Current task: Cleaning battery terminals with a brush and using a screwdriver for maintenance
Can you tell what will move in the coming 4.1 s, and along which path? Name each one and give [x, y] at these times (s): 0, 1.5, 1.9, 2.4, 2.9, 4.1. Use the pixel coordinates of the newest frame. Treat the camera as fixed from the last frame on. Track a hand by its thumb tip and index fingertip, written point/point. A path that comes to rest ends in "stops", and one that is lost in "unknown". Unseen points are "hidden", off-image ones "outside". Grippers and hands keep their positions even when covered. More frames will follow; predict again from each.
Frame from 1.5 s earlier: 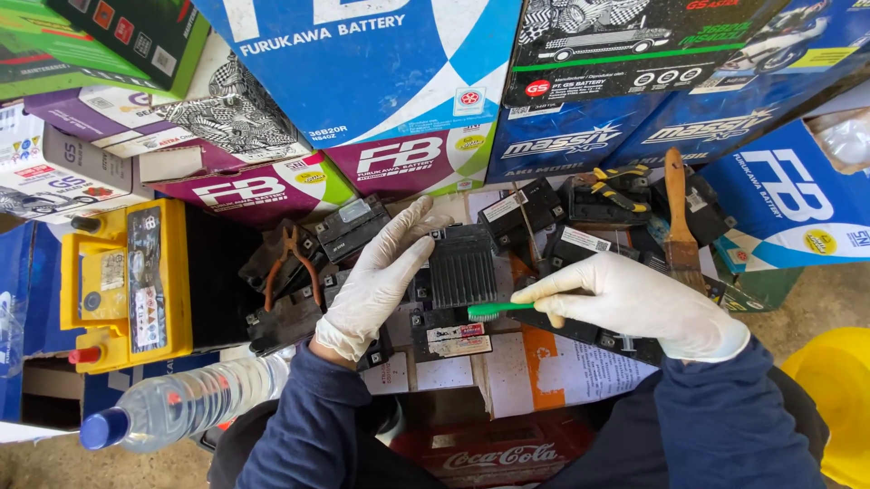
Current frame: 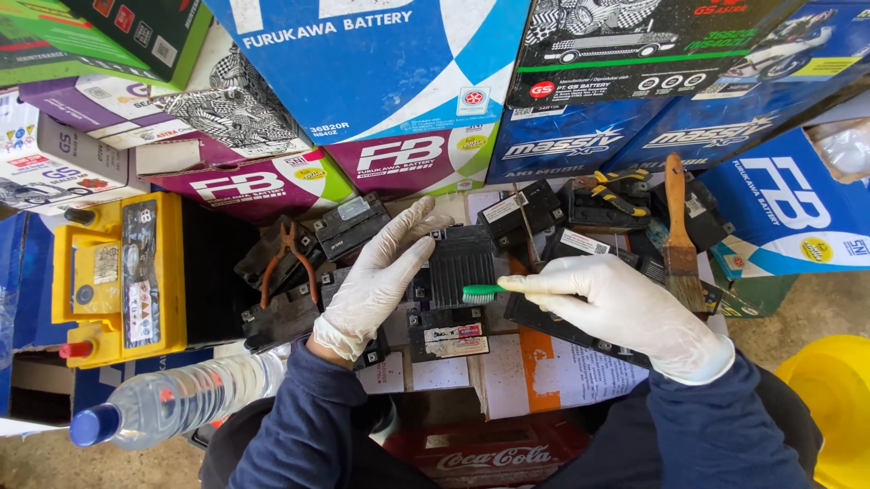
green toothbrush: [495, 289] [525, 255] [526, 289] [509, 282] [493, 268] [497, 263]
left hand: [433, 244]/[432, 198] [488, 347]/[460, 206] [455, 347]/[426, 213] [459, 324]/[441, 215] [458, 317]/[446, 217] [459, 317]/[448, 221]
right hand: [536, 297]/[503, 282] [560, 277]/[530, 255] [566, 302]/[534, 293] [547, 294]/[521, 280] [531, 280]/[501, 266] [536, 282]/[507, 269]

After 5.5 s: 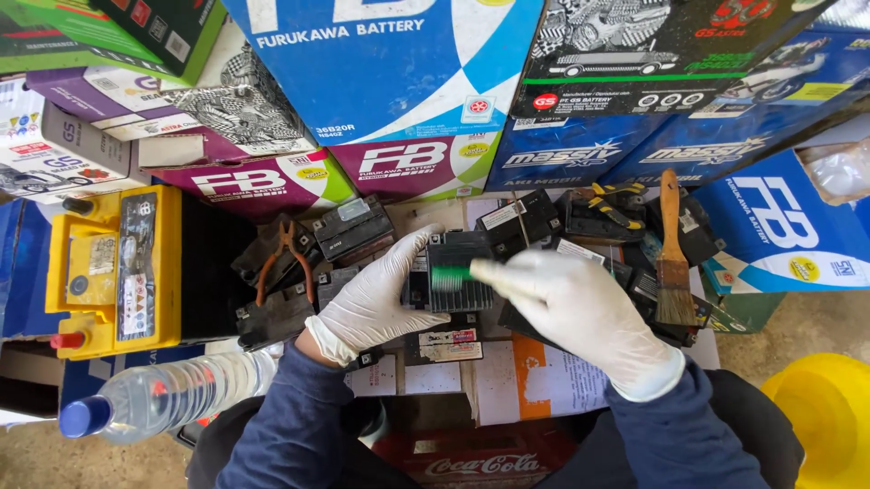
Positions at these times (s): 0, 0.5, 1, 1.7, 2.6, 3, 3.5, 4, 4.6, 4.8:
green toothbrush: [466, 274] [466, 299] [496, 250] [498, 288] [488, 255] [484, 257] [483, 281] [471, 286] [467, 256] [471, 273]
right hand: [507, 281]/[479, 269] [510, 301]/[481, 290] [532, 274]/[505, 254] [539, 294]/[508, 282] [530, 276]/[499, 260] [527, 276]/[495, 258] [527, 287]/[496, 277] [517, 289]/[488, 280] [514, 272]/[483, 262] [518, 283]/[487, 273]

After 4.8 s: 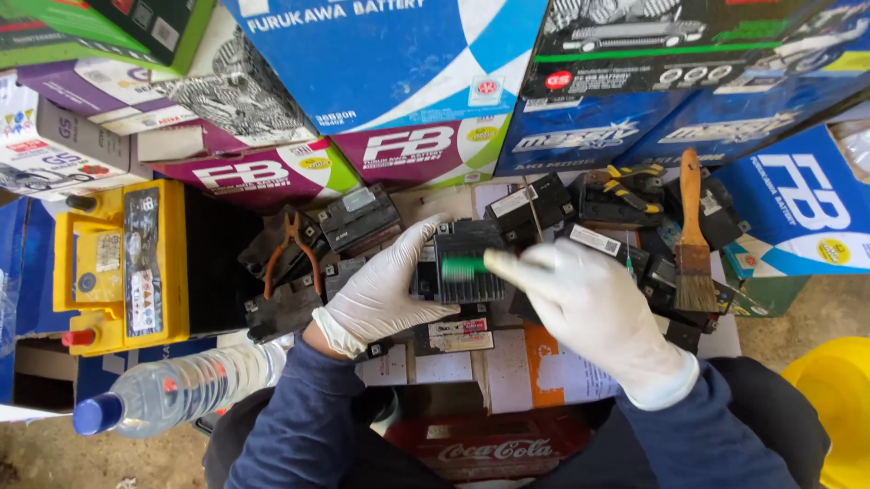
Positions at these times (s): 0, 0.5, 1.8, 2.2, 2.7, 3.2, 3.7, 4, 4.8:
green toothbrush: [478, 265] [480, 238] [500, 260] [552, 252] [574, 216] [489, 257] [498, 243] [483, 251] [475, 297]
small black ribbed battery with red label: [468, 264] [470, 264] [466, 266] [468, 268] [481, 273] [450, 271] [439, 282] stops
left hand: [461, 313]/[451, 214] [464, 313]/[454, 216] [462, 317]/[454, 215] [482, 355]/[443, 202] [476, 318]/[506, 205] [465, 315]/[407, 215] [451, 331]/[379, 225] [451, 327]/[382, 226] [443, 325]/[383, 224]
right hand: [528, 275]/[494, 265] [525, 263]/[493, 250] [548, 274]/[516, 263] [593, 272]/[562, 248] [603, 242]/[585, 220] [525, 308]/[505, 252] [516, 293]/[497, 251] [499, 301]/[487, 255] [494, 346]/[488, 300]

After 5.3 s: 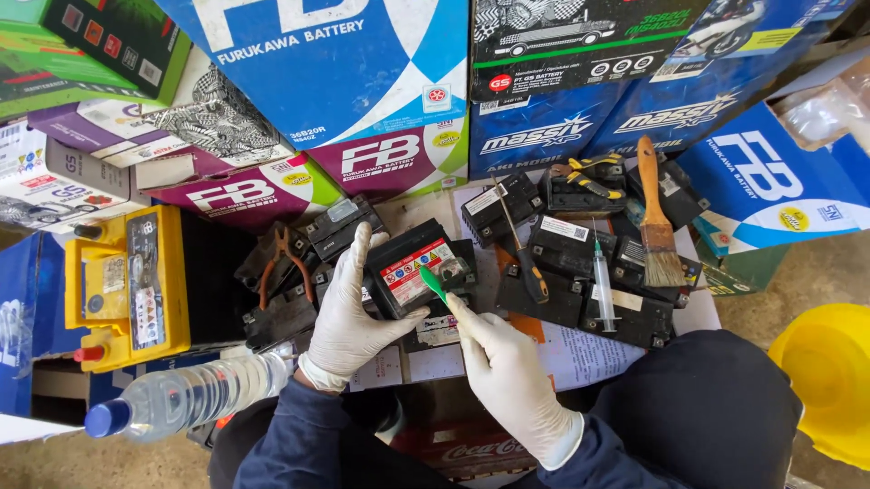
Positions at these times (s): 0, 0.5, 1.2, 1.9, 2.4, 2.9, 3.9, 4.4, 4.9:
green toothbrush: [439, 289] [466, 265] [518, 250] [530, 235] [463, 276] [469, 273] [451, 261] [452, 254] [450, 233]
small black ribbed battery with red label: [415, 270] [416, 268] [436, 263] [448, 259] [424, 252] [422, 254] stops
left hand: [424, 315]/[363, 226] [420, 311]/[370, 226] [461, 309]/[419, 212] [453, 298]/[428, 199] [434, 290]/[378, 212] [426, 294]/[393, 209] stops
right hand: [466, 328]/[457, 286] [482, 310]/[472, 270] [535, 287]/[525, 249] [551, 273]/[535, 230] [489, 318]/[473, 277] [499, 302]/[478, 265] [490, 258]/[457, 249] [492, 260]/[463, 252] [488, 246]/[464, 237]

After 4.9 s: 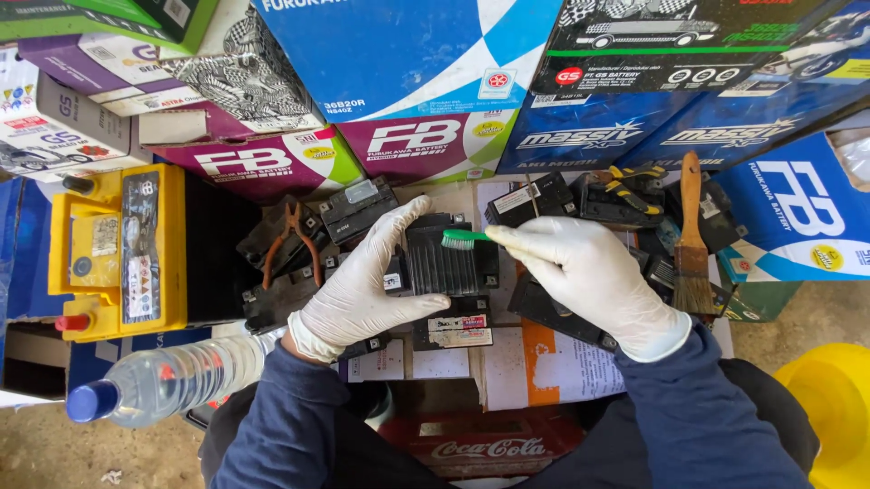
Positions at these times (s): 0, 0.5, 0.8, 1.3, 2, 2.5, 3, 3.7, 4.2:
green toothbrush: [480, 236] [489, 255] [488, 245] [489, 268] [455, 234] [448, 273] [449, 283] [456, 292] [470, 261]
right hand: [519, 256]/[495, 243] [526, 269]/[500, 256] [525, 261]/[501, 246] [527, 276]/[500, 261] [497, 254]/[475, 243] [490, 278]/[466, 269] [496, 284]/[471, 276] [497, 295]/[474, 286] [515, 279]/[488, 271]

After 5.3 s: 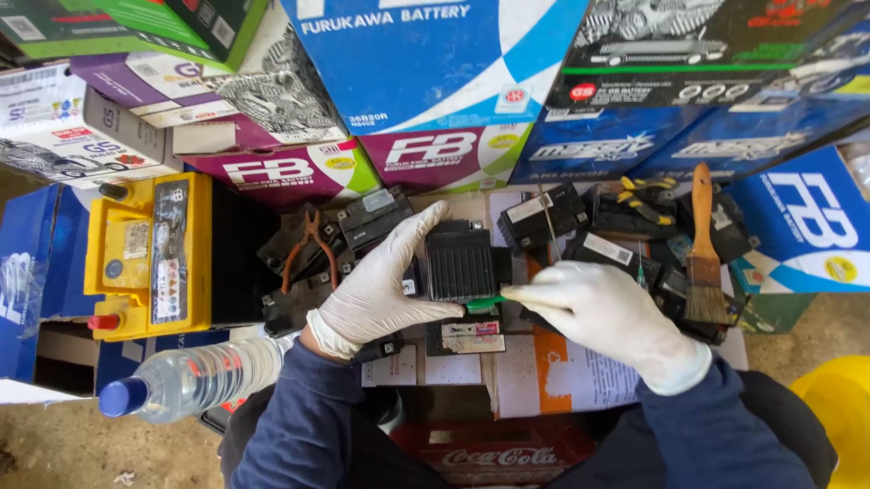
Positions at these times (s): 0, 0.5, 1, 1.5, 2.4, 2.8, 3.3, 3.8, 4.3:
green toothbrush: [498, 299] [498, 253] [502, 273] [498, 261] [504, 279] [506, 260] [505, 247] [557, 245] [478, 333]
right hand: [532, 304]/[513, 296] [533, 266]/[506, 252] [540, 281]/[510, 268] [536, 280]/[512, 267] [547, 287]/[512, 270] [548, 281]/[509, 263] [547, 269]/[513, 247] [577, 295]/[563, 251] [495, 377]/[484, 342]

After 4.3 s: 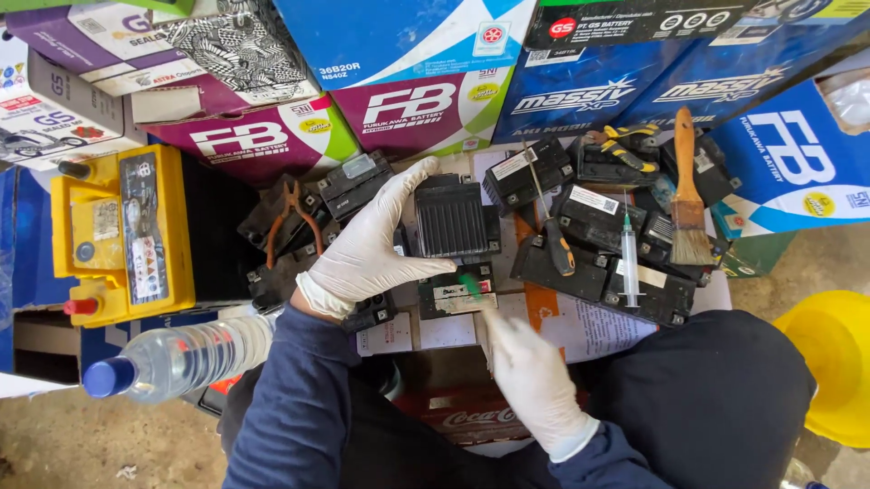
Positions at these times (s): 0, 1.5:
green toothbrush: [476, 293] [535, 286]
right hand: [495, 335]/[482, 301] [544, 328]/[542, 293]

